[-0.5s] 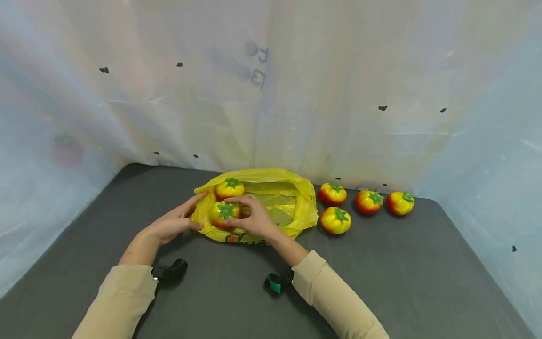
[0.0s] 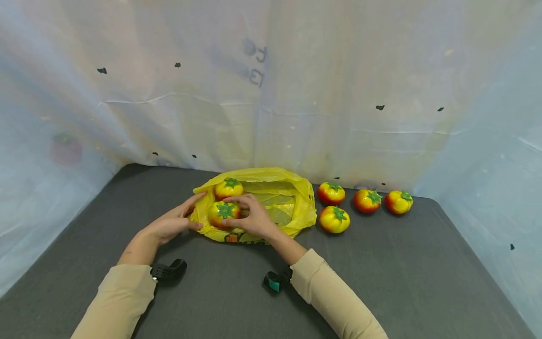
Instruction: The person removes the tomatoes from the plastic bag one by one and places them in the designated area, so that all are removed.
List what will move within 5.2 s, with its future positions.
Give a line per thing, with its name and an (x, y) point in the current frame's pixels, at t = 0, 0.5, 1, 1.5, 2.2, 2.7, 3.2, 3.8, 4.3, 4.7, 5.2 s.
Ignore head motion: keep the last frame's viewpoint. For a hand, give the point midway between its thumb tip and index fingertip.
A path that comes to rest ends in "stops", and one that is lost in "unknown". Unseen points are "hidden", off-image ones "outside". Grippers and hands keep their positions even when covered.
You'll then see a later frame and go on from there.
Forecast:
red and yellow tomato: (224, 215) (228, 215) (237, 212) (251, 210) (277, 204) (296, 199) (316, 195) (351, 193) (369, 205) (372, 218) (372, 222)
right hand: (219, 212) (225, 212) (233, 211) (246, 209) (275, 204) (293, 198) (315, 192) (350, 190) (367, 203) (370, 215) (371, 219)

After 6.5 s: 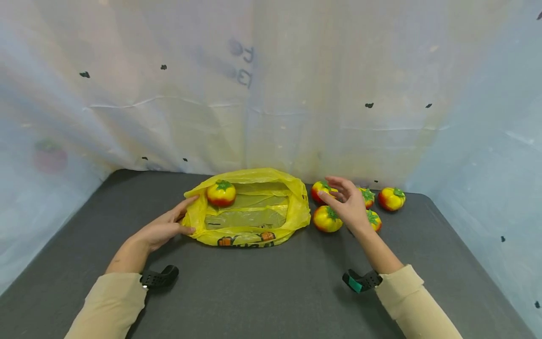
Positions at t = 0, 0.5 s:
right hand: (319, 186) (291, 187)

